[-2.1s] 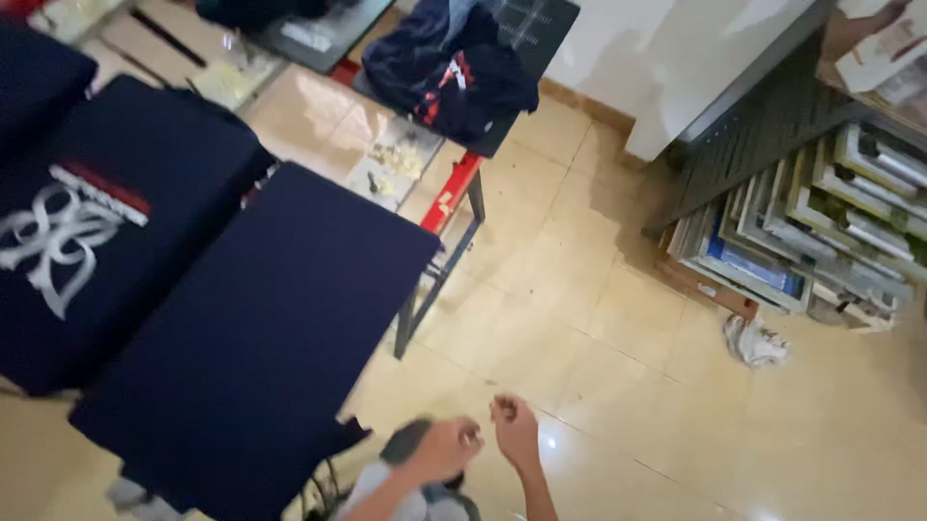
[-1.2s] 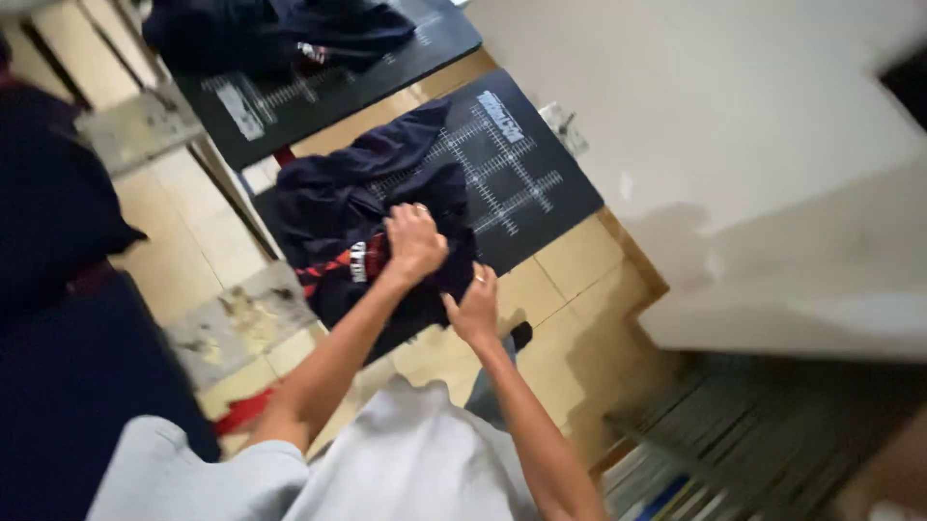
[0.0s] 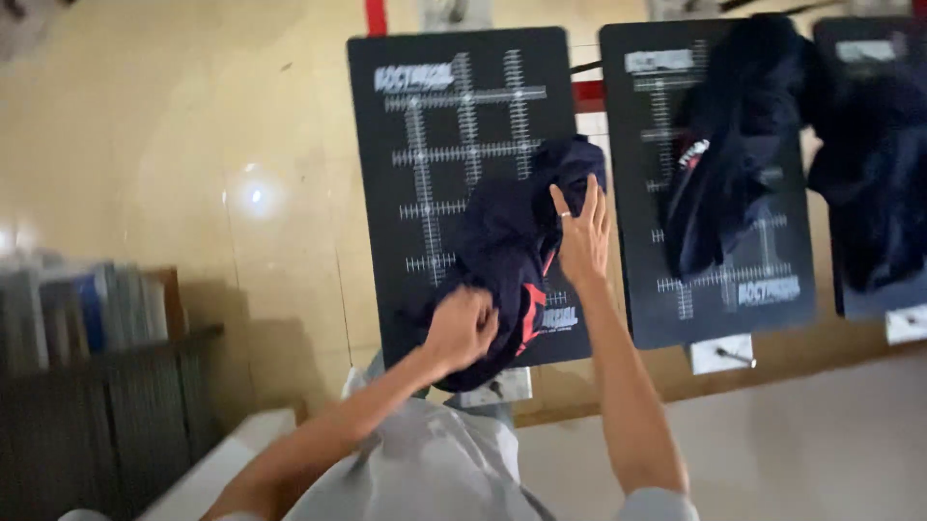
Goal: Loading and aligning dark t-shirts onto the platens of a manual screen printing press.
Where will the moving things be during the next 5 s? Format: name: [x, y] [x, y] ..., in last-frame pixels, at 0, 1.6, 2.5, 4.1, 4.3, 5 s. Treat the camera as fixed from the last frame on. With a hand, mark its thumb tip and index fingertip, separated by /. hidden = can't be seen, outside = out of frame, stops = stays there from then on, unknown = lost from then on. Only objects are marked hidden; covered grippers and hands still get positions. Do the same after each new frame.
navy t-shirt with red and yellow print: [510, 260] [481, 62] [488, 221] [528, 337] [522, 361] [524, 351]
right hand: [573, 229]/[556, 186] [813, 47]/[816, 38] [498, 106]/[502, 102] unknown

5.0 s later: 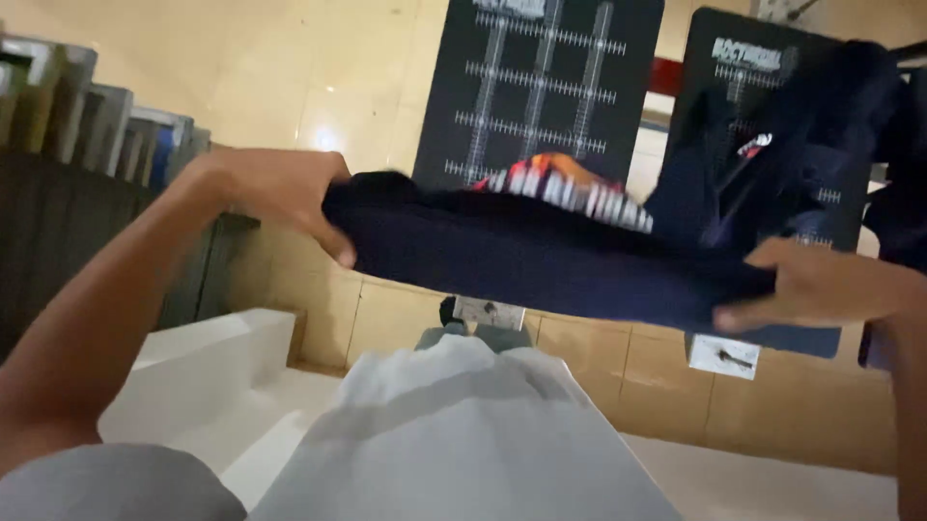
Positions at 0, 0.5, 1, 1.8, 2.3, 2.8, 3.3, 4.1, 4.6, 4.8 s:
navy t-shirt with red and yellow print: [536, 249] [555, 203] [531, 330] [477, 371] [495, 318] [503, 251] [526, 155] [531, 148] [520, 170] [520, 172]
left hand: [361, 218]/[345, 208] [352, 194]/[347, 194] [301, 294]/[279, 281] [378, 369]/[369, 346] [410, 307]/[396, 297] [411, 211]/[393, 192] outside [379, 246]/[381, 255] [385, 251]/[387, 256] [380, 255]/[383, 262]
right hand: [740, 283]/[771, 251] [764, 272]/[780, 272] [770, 429]/[771, 394] [583, 391]/[583, 388] [585, 337]/[594, 322] [619, 267]/[632, 238] [656, 12]/[663, 18] [608, 305]/[604, 308] [615, 301]/[606, 310] [620, 303]/[612, 313]

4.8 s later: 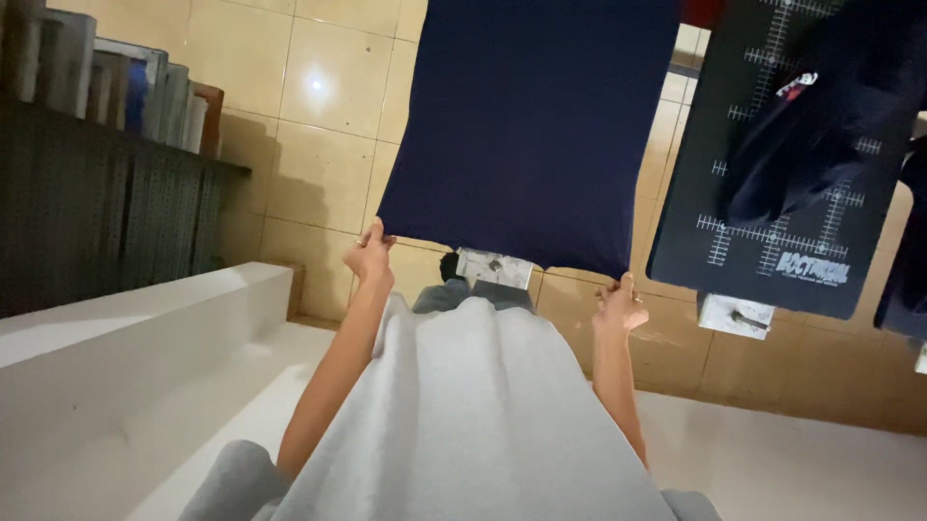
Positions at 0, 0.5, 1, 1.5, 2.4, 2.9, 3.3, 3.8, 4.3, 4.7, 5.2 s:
navy t-shirt with red and yellow print: [529, 130] [534, 116] [539, 106] [533, 115] [531, 115] [547, 66] [549, 58] [548, 61] [545, 72] [537, 73] [537, 73]
left hand: [378, 221]/[381, 228] [385, 218]/[397, 225] [397, 182]/[391, 185] [382, 198]/[383, 211] [450, 248]/[444, 265] [498, 102]/[491, 72] outside outside outside outside [555, 27]/outside
right hand: [630, 273]/[621, 284] [566, 268]/[566, 266] [617, 236]/[622, 246] [623, 256]/[614, 265] [541, 272]/[544, 291] [570, 119]/[592, 97] outside outside outside outside [550, 49]/[572, 13]

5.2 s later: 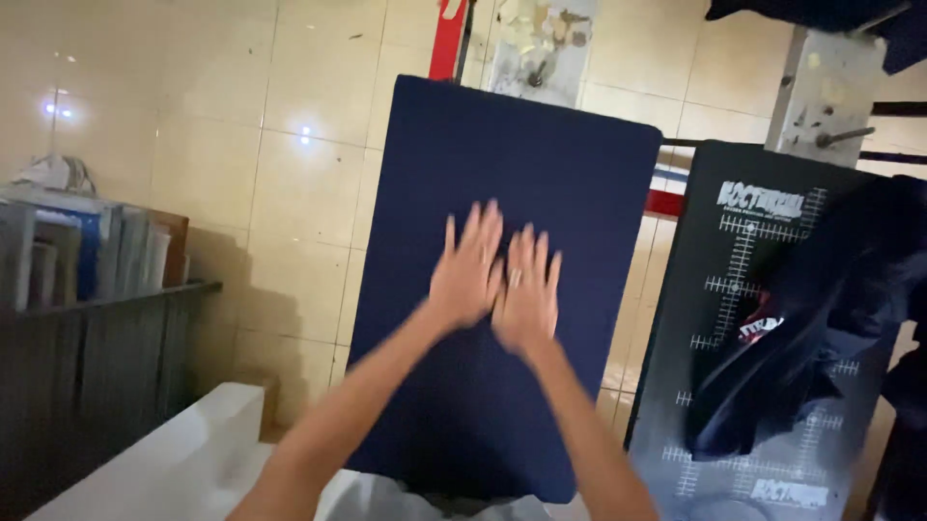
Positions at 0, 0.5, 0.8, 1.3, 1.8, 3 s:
navy t-shirt with red and yellow print: [804, 318] [804, 318] [804, 318] [813, 303] [859, 419] outside
left hand: [501, 261]/[490, 213] [444, 333]/[376, 290] [406, 467]/[348, 431] [654, 465]/[647, 451] outside outside
right hand: [498, 274]/[521, 234] [532, 347]/[603, 338] [527, 472]/[587, 465] [751, 400]/[759, 397] outside outside

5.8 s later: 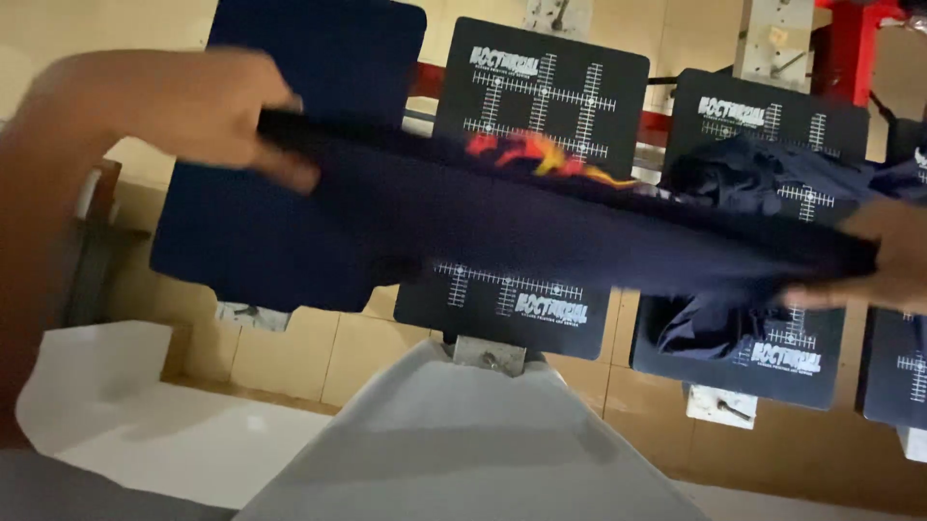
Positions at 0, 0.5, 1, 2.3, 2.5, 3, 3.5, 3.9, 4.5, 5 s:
navy t-shirt with red and yellow print: [558, 210] [592, 170] [548, 290] [473, 372] [485, 335] [488, 341] [491, 351] [503, 270] [516, 202] [521, 185]
left hand: [286, 169]/[265, 149] [312, 171]/[293, 147] [269, 289]/[274, 212] [387, 342]/[386, 328] [406, 322]/[403, 308] [415, 330]/[398, 321] [375, 325]/[380, 309] [427, 194]/[409, 181] [448, 34]/[447, 31] [404, 233]/[396, 231]
right hand: [814, 283]/[839, 265] [797, 281]/[806, 261] [811, 366]/[820, 298] [576, 384]/[589, 389] [566, 361]/[581, 366] [563, 365]/[577, 368] [604, 369]/[606, 346] [613, 257]/[631, 232] [643, 69]/[647, 71] [611, 257]/[618, 265]

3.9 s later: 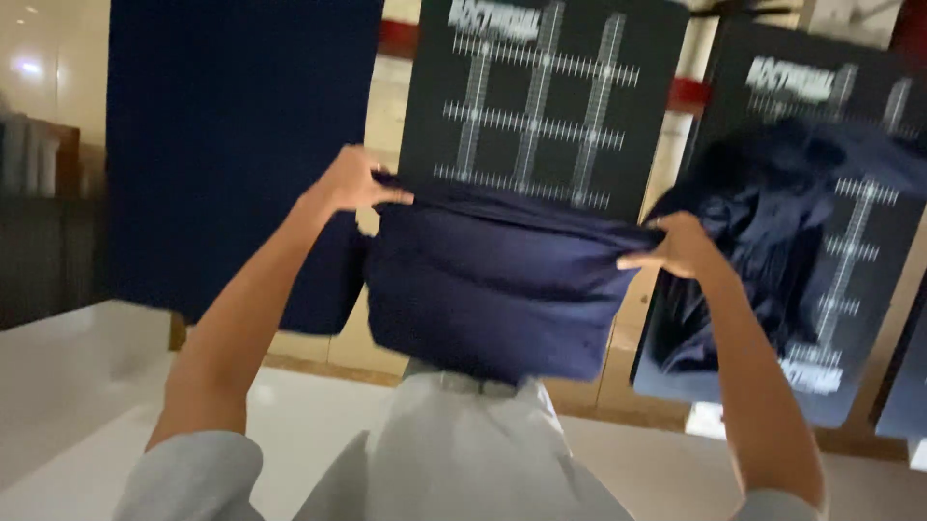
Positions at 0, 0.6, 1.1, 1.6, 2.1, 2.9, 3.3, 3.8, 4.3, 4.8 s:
navy t-shirt with red and yellow print: [500, 275] [517, 191] [522, 179] [514, 199] [517, 203] [515, 178] stops
left hand: [409, 204]/[388, 183] outside [385, 247]/[376, 243] [371, 306]/[376, 305] [376, 324]/[382, 329] [374, 260]/[366, 259] outside outside outside outside
right hand: [625, 267]/[649, 233] [686, 17]/[690, 18] [622, 273]/[630, 281] [601, 351]/[593, 352] [611, 353]/[604, 362] [612, 303]/[621, 304] [630, 15]/outside [665, 20]/[667, 22] [700, 7]/[703, 6] outside

